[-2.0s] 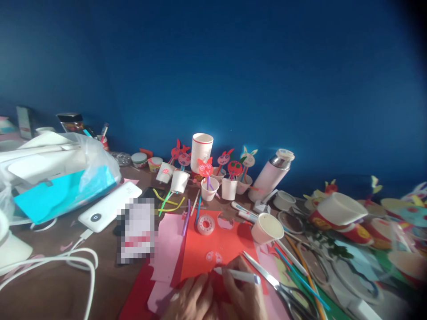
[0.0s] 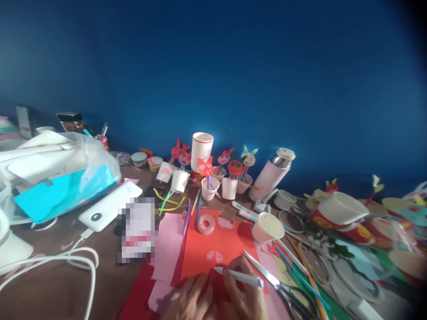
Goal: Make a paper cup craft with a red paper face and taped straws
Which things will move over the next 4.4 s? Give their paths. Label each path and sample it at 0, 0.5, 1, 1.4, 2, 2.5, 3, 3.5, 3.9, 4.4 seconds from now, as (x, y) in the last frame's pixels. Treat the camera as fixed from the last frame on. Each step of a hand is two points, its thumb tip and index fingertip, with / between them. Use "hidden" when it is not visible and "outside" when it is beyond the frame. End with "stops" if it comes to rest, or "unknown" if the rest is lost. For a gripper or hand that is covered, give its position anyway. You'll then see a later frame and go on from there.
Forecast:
white marker pen: (238, 276) (237, 277) (235, 278) (235, 279) (252, 266) (242, 275) (243, 272) (245, 269) (238, 275) (236, 277)
right hand: (226, 267)/(230, 280) (224, 269)/(227, 281) (222, 268)/(227, 282) (222, 270)/(227, 282) (239, 258)/(241, 271) (228, 266)/(230, 275) unknown

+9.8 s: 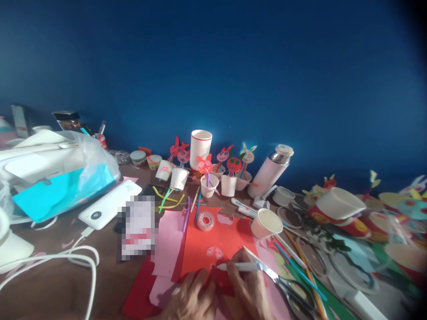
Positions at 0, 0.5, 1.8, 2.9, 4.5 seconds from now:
white marker pen: (241, 267) (244, 266) (256, 274) (251, 270) (244, 281)
left hand: (212, 300)/(216, 293) (213, 299)/(216, 292) (218, 310)/(218, 291) (219, 298)/(216, 292) (219, 303)/(217, 293)
right hand: (229, 259)/(235, 273) (234, 257)/(240, 272) (248, 264)/(237, 258) (238, 261)/(236, 269) (231, 268)/(235, 283)

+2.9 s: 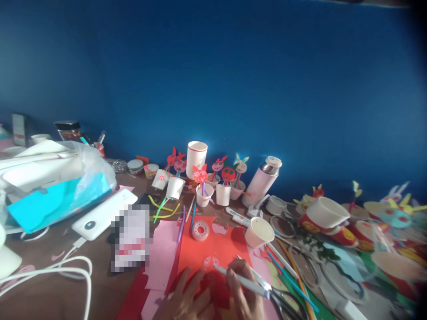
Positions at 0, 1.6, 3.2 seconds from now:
white marker pen: (244, 281) (237, 293) (236, 284)
left hand: (212, 313)/(209, 307) (212, 318)/(210, 307) outside/(212, 308)
right hand: (231, 271)/(229, 280) (224, 279)/(228, 295) (224, 276)/(224, 287)

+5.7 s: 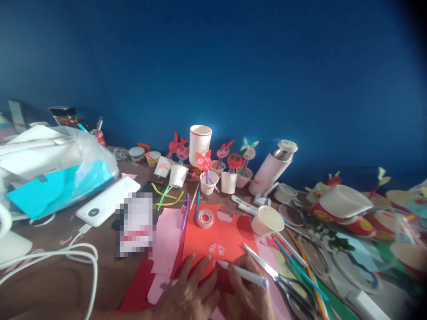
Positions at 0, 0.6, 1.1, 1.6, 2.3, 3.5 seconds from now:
white marker pen: (244, 274) (244, 275) (244, 275) (255, 266) (257, 266) hidden
left hand: (216, 310)/(217, 290) (215, 312)/(216, 290) (216, 312)/(218, 291) (217, 313)/(221, 287) (214, 308)/(220, 288) (215, 295)/(219, 285)
right hand: (230, 265)/(234, 277) (230, 266)/(234, 277) (231, 267)/(234, 278) (244, 259)/(242, 261) (250, 260)/(245, 258) unknown

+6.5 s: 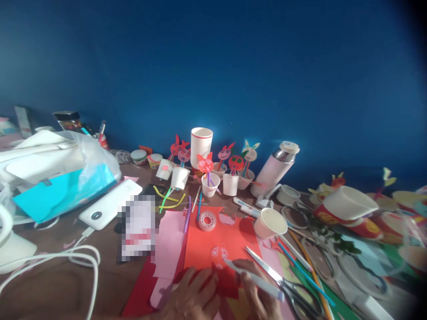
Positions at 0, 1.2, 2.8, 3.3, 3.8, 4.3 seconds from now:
white marker pen: (254, 278) (244, 281) (246, 289) (250, 289) (247, 284) (244, 279)
left hand: (220, 316)/(217, 299) outside/(217, 298) outside/(220, 295) outside/(219, 296) outside/(217, 298) outside/(217, 297)
right hand: (245, 274)/(236, 270) (229, 273)/(233, 285) (236, 283)/(227, 263) (238, 278)/(229, 264) unknown

